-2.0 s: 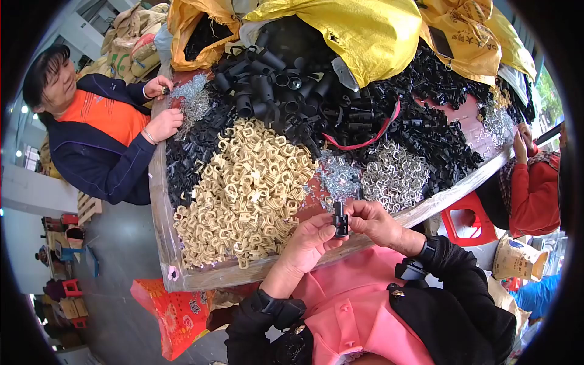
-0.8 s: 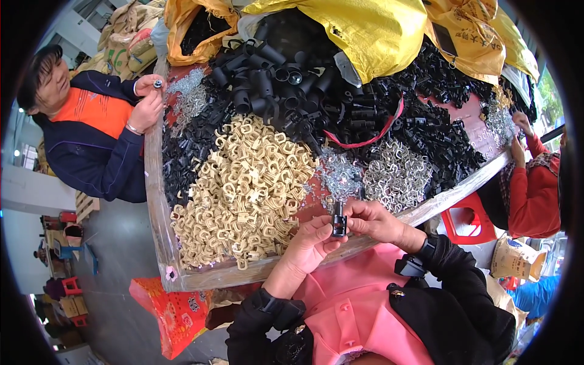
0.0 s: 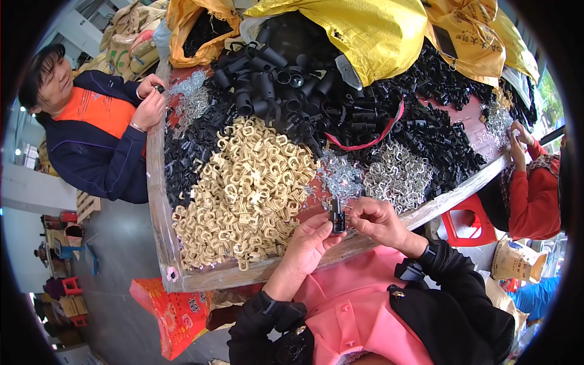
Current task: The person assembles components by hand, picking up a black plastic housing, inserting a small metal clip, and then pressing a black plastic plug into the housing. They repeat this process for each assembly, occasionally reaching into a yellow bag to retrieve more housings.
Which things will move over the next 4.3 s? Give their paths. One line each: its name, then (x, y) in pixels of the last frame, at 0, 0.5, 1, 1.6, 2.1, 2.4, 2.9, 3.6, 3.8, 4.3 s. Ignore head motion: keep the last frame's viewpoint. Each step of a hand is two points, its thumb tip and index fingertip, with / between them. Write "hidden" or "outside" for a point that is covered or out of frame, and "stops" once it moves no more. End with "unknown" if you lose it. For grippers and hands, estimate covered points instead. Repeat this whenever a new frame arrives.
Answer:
black plastic inner plug: (338, 218) (336, 221) (337, 218) (343, 225) (339, 222) (319, 225) (325, 228) (326, 231) (320, 226) (326, 227)
left hand: (327, 224)/(335, 214) (324, 226)/(336, 217) (324, 226)/(332, 214) (333, 232)/(339, 222) (328, 229)/(337, 221) (336, 228)/(338, 218) (340, 227)/(336, 223) (339, 230)/(338, 226) (337, 227)/(336, 224) (341, 223)/(339, 218)
right hand: (353, 219)/(354, 221) (349, 222)/(352, 221) (353, 228)/(356, 223) (350, 233)/(350, 228) (356, 218)/(353, 221) (351, 219)/(348, 223) (347, 214)/(343, 221) (343, 218)/(341, 223) (345, 220)/(341, 223) (346, 216)/(343, 232)

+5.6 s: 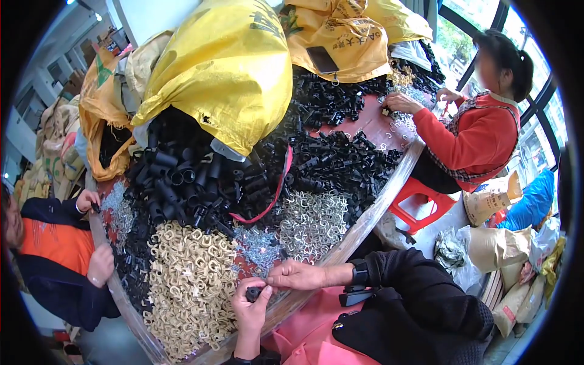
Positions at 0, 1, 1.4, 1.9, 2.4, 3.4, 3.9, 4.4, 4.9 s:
black plastic inner plug: (254, 294) (260, 294) (267, 286) (277, 290) (277, 282) (264, 270) (271, 282) (275, 281) (269, 280)
small silver metal clip: hidden hidden hidden hidden hidden (287, 240) (275, 276) stops
left hand: (268, 286)/(262, 283) (276, 290)/(274, 289) (261, 290)/(268, 273) (273, 296)/(277, 280) (275, 289)/(280, 276) (261, 279)/(265, 268) (262, 295)/(271, 276) (265, 293)/(273, 277) (259, 289)/(268, 277)
right hand: (269, 282)/(279, 290) (279, 285)/(283, 289) (282, 287)/(284, 281) (287, 294)/(282, 291) (286, 289)/(282, 286) (292, 237)/(293, 242) (278, 275)/(275, 277) (276, 273)/(274, 275) (284, 278)/(281, 273)

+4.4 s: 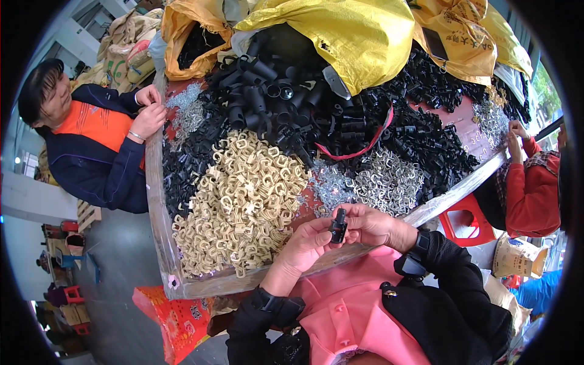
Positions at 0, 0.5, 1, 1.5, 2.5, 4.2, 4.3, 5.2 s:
black plastic inner plug: (339, 226) (332, 223) (336, 225) (336, 228) (292, 229) (317, 224) (316, 224) (324, 222)
beige plastic ring catch: hidden hidden hidden hidden (304, 204) (330, 226) (330, 226) (328, 232)
left hand: (328, 234)/(339, 221) (321, 228)/(332, 220) (326, 233)/(333, 222) (328, 237)/(336, 227) (289, 240)/(296, 230) (309, 233)/(320, 223) (307, 233)/(319, 222) (320, 234)/(325, 222)
right hand: (342, 219)/(338, 219) (346, 226)/(345, 221) (347, 223)/(349, 227) (345, 236)/(350, 234) (310, 206)/(306, 203) (338, 223)/(329, 220) (337, 223)/(330, 220) (334, 229)/(336, 227)

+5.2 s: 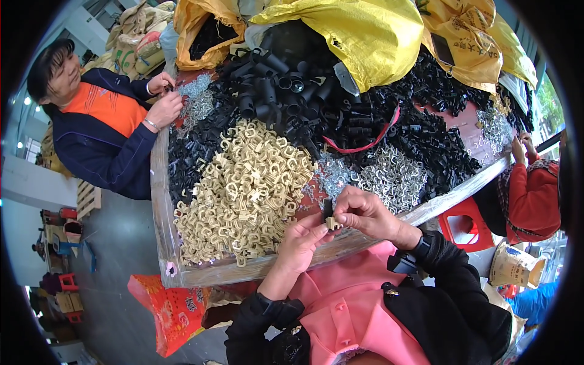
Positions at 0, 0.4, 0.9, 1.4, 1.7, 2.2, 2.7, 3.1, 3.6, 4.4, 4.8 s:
black plastic inner plug: (328, 213) (330, 215) (311, 208) (315, 211) (327, 209) (324, 214) (312, 199) (304, 193) (309, 192) (315, 212) (316, 208)
beige plastic ring catch: (332, 223) (330, 227) (316, 214) (319, 218) (330, 218) hidden hidden hidden hidden hidden hidden
black tubular housing with strap: hidden hidden hidden hidden hidden hidden hidden hidden (323, 175) (338, 206) (337, 205)
left hand: (323, 225)/(329, 213) (326, 227)/(334, 219) (317, 217)/(314, 206) (320, 222)/(317, 209) (329, 222)/(328, 208) (322, 217)/(327, 209) (307, 206)/(312, 200) (301, 199)/(300, 189) (303, 198)/(304, 186) (321, 215)/(313, 196) (327, 226)/(310, 193)
right hand: (339, 219)/(341, 217) (341, 220)/(344, 217) (384, 193)/(386, 188) (358, 201)/(358, 195) (350, 207)/(345, 201) (331, 222)/(330, 209) (321, 125)/(317, 119) (318, 112)/(311, 105) (332, 167)/(323, 152) (335, 223)/(342, 198) (331, 220)/(339, 197)

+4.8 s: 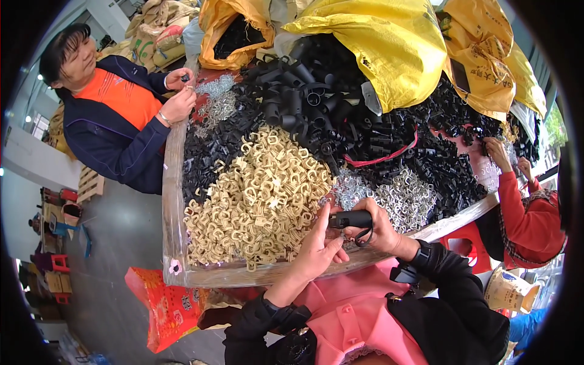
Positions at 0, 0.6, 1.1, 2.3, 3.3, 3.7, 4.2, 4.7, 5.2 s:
black tubular housing with strap: (354, 219) (344, 227) (367, 243) hidden hidden hidden hidden hidden hidden
black plastic inner plug: hidden hidden hidden hidden (341, 184) (341, 208) (337, 216) (351, 227) (348, 226)
left hand: (342, 239)/(328, 205) (331, 229)/(310, 193) (349, 241)/(332, 204) (378, 172)/(375, 169) (344, 183)/(337, 175) (330, 203)/(328, 203) (326, 215)/(334, 212) (339, 229)/(348, 221) (338, 232)/(349, 223)
right hand: (347, 233)/(356, 212) (365, 243)/(364, 195) (359, 259)/(357, 225) (388, 225)/(388, 217) (367, 219)/(370, 216) (367, 221)/(369, 219) (365, 221)/(367, 219) (367, 225)/(365, 226) (370, 227)/(367, 230)

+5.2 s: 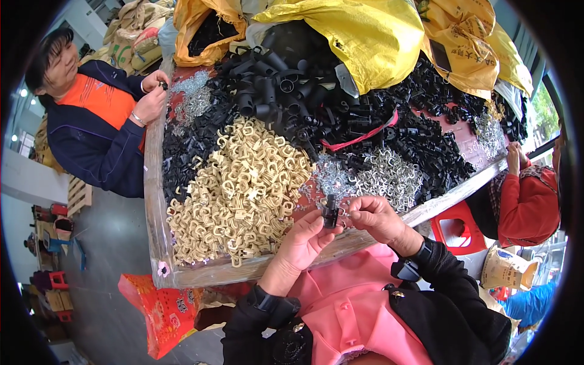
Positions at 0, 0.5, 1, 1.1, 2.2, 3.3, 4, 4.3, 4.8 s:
black plastic inner plug: (330, 213) (341, 225) (325, 213) (332, 215) (316, 224) (328, 211) (343, 212) (340, 210) (344, 214)
left hand: (320, 219)/(331, 209) (328, 231)/(341, 219) (317, 221)/(325, 210) (323, 223)/(329, 211) (313, 236)/(318, 227) (319, 221)/(324, 212) (333, 221)/(340, 211) (330, 219)/(336, 210) (336, 224)/(343, 215)
right hand: (354, 212)/(351, 215) (350, 218)/(346, 221) (351, 219)/(355, 218) (349, 223)/(351, 221) (359, 215)/(360, 208) (385, 182)/(386, 184) (354, 218)/(355, 218) stops

